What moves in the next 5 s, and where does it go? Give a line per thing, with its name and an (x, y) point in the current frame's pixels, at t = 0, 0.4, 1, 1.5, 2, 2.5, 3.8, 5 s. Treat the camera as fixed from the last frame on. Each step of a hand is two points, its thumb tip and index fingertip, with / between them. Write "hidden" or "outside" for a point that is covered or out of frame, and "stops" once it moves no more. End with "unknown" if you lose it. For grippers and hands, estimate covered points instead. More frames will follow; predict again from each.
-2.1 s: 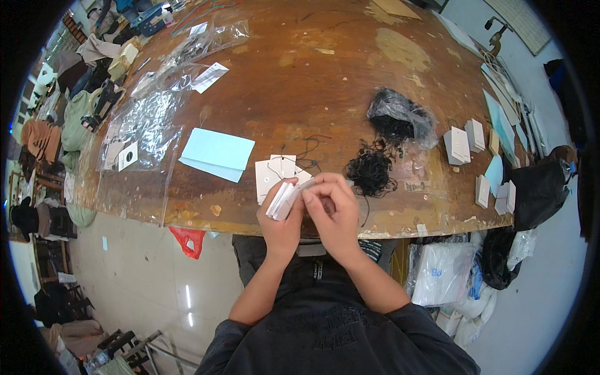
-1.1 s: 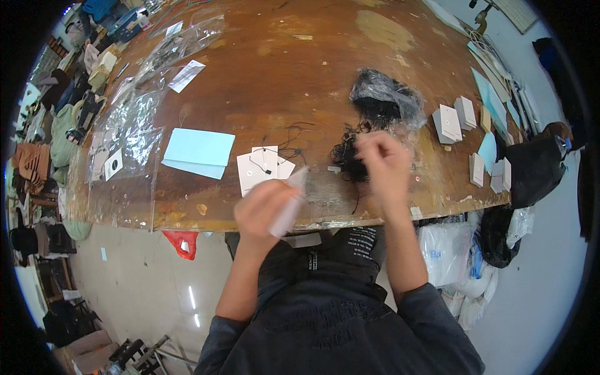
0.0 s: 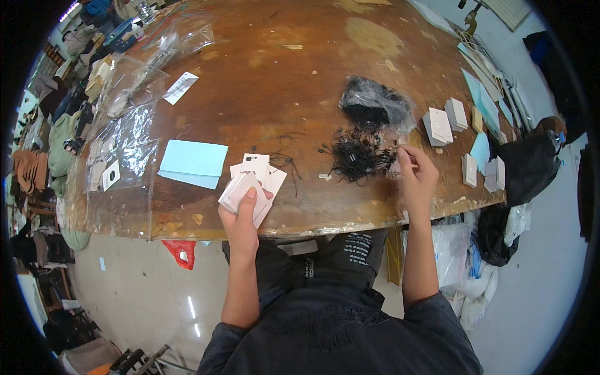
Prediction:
stack of white paper tags: (240, 192) (243, 194) (250, 196) (240, 200) (240, 202) (250, 204) (263, 233) (219, 200)
white paper tag: hidden hidden hidden hidden (269, 210) (281, 202) (251, 179) hidden
white paper tag: hidden hidden hidden hidden hidden hidden (283, 200) (255, 167)
left hand: (250, 188)/(251, 175) (254, 190)/(257, 179) (264, 192)/(265, 177) (252, 196)/(252, 182) (259, 197)/(254, 181) (270, 199)/(263, 184) (285, 214)/(274, 206) (225, 190)/(220, 176)
right hand: (402, 149)/(399, 149) (403, 152)/(403, 154) (439, 101)/(433, 105) (356, 167)/(356, 159) (344, 210)/(333, 195) (365, 183)/(361, 171) (283, 200)/(285, 196) (317, 175)/(318, 162)

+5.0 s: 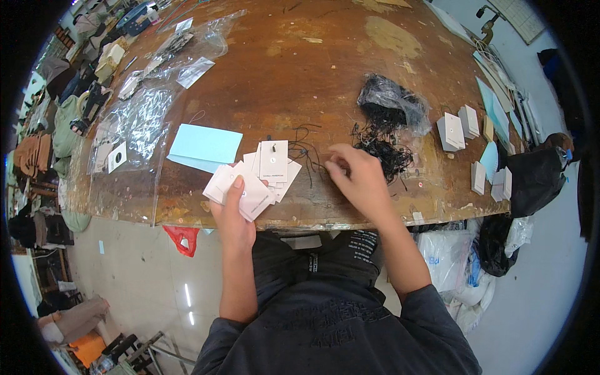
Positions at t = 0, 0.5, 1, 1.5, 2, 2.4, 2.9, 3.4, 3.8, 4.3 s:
stack of white paper tags: (230, 187) (250, 184) (263, 188) (274, 196) (266, 193) (265, 197) (280, 198) (214, 164) (285, 189) (260, 199)
white paper tag: hidden (269, 194) (288, 189) (294, 183) (290, 181) (295, 183) (292, 177) (265, 135) stops
left hand: (238, 178)/(233, 164) (256, 174)/(262, 162) (279, 187)/(277, 171) (288, 191)/(281, 170) (284, 187)/(271, 169) (289, 187)/(281, 175) (296, 199)/(297, 190) (230, 151)/(226, 149) (284, 194)/(287, 175) (273, 194)/(271, 182)
right hand: (332, 170)/(334, 157) (357, 173)/(351, 165) (306, 183)/(298, 171) (310, 181)/(312, 185) (304, 188)/(308, 189) (306, 184)/(305, 183) (304, 185)/(303, 190) (391, 178)/(396, 174) (379, 209)/(374, 200) (304, 191)/(309, 184)

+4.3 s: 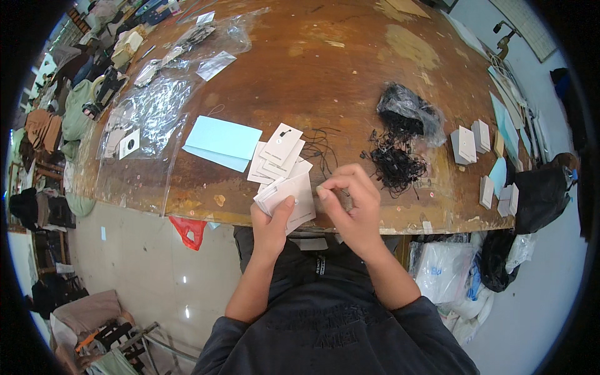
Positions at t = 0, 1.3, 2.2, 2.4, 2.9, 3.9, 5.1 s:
stack of white paper tags: (276, 197) (238, 159) (287, 195) (277, 185) (289, 188) (295, 191) (327, 206)
white paper tag: (300, 197) (283, 154) (283, 154) (283, 154) (283, 154) (283, 154) hidden
white paper tag: hidden hidden hidden hidden (319, 186) (313, 175) (301, 161)
left hand: (289, 193)/(287, 182) (257, 156)/(252, 145) (283, 183)/(289, 160) (274, 171)/(283, 155) (307, 183)/(303, 170) (310, 198)/(315, 186) (333, 196)/(339, 180)
right hand: (322, 192)/(327, 186) (366, 155)/(371, 151) (331, 186)/(331, 185) (394, 168)/(392, 180) (330, 177)/(330, 175) (321, 180)/(317, 175) (339, 181)/(336, 170)

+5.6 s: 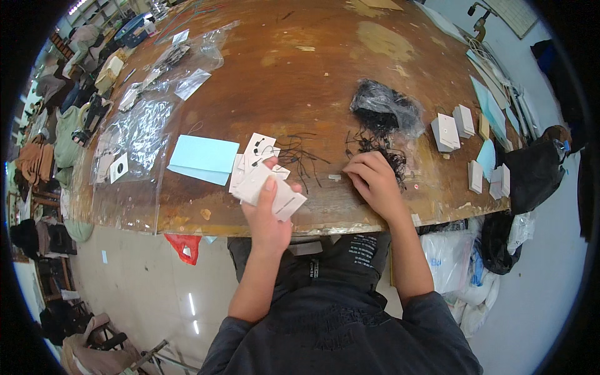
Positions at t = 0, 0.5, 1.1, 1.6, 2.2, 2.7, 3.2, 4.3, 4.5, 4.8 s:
stack of white paper tags: (267, 192) (269, 204) (271, 198) (269, 214) (279, 221) (273, 215) (282, 200) (237, 194) (244, 194) (253, 198)
tangled pile of black strings: (384, 159) (384, 159) (384, 159) (384, 159) (384, 159) (384, 159) (384, 159) (376, 163) (377, 155) (371, 157)
white paper tag: hidden hidden (293, 199) (293, 186) (299, 187) (295, 186) (287, 175) (267, 173) stops
left hand: (273, 181)/(268, 160) (286, 205)/(289, 175) (287, 194)/(282, 183) (288, 200)/(280, 190) (295, 199)/(288, 192) (293, 199)/(284, 191) (294, 198)/(297, 188) (257, 181)/(254, 176) (264, 182)/(262, 176) (275, 187)/(273, 181)
right hand: (350, 179)/(350, 171) (329, 208)/(323, 212) (314, 186)/(311, 188) (299, 188)/(302, 187) (304, 185)/(306, 185) (304, 184)/(306, 182) (304, 184)/(301, 187) (390, 149)/(393, 143) (412, 130)/(415, 128) (415, 103)/(414, 101)

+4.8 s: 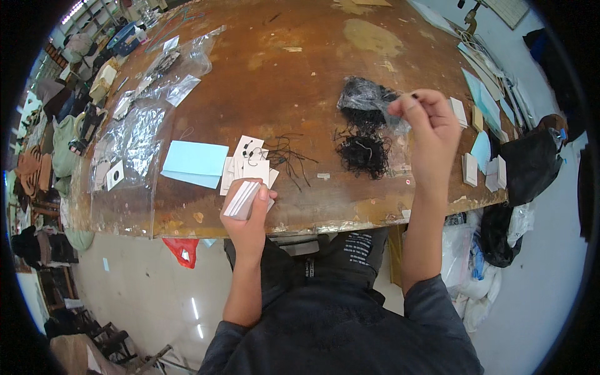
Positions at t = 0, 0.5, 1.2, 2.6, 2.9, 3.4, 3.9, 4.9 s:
stack of white paper tags: (242, 200) (255, 206) (259, 204) (265, 203) (276, 217) (212, 189) (221, 190) (252, 193)
tangled pile of black strings: (363, 154) (363, 154) (363, 154) (363, 154) (363, 154) (357, 153) (362, 143) (351, 159)
white paper tag: hidden hidden (267, 189) (267, 181) (287, 190) (240, 176) stops
left hand: (263, 188)/(261, 182) (254, 191)/(256, 175) (272, 197)/(265, 185) (280, 202)/(278, 190) (281, 203)/(277, 190) (228, 175)/(221, 168) (238, 177)/(234, 170) (270, 185)/(270, 178)
right hand: (398, 97)/(398, 95) (310, 194)/(309, 192) (282, 198)/(282, 180) (285, 190)/(288, 187) (355, 141)/(357, 150) (379, 152)/(382, 150) (396, 104)/(396, 107) (397, 99)/(384, 102)

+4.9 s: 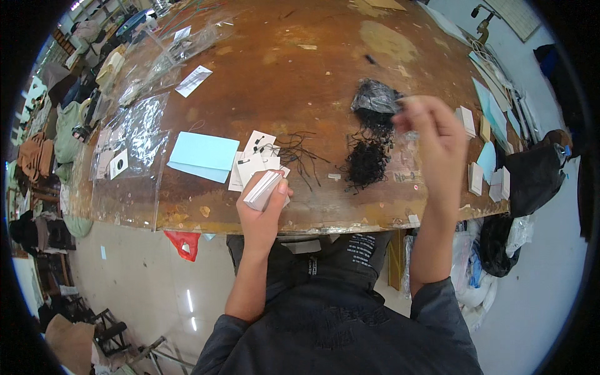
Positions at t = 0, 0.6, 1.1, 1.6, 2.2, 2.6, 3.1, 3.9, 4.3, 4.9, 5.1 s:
stack of white paper tags: (262, 189) (253, 201) (296, 197) (261, 183) (258, 200) (269, 199) (203, 172) (270, 195) (264, 194) (255, 203) (253, 203)
tangled pile of black strings: (367, 162) (387, 155) stops
white paper tag: hidden hidden hidden (287, 191) (280, 178) (282, 178) (257, 171) stops
left hand: (281, 183)/(282, 175) (274, 195)/(271, 187) (312, 201)/(314, 188) (279, 178)/(276, 165) (278, 190)/(271, 181) (286, 198)/(289, 188) (224, 161)/(217, 156) (286, 192)/(289, 184) (279, 189)/(280, 175) (277, 193)/(266, 183) (278, 193)/(265, 183)
right hand: (416, 107)/(402, 108) (388, 156)/(386, 163) (331, 174)/(335, 182) (307, 177)/(309, 173) (287, 182)/(290, 179) (293, 175)/(299, 178) (330, 206)/(323, 196) (322, 183)/(318, 176) (304, 180)/(304, 183) (296, 187)/(299, 186) (297, 184)/(300, 182)

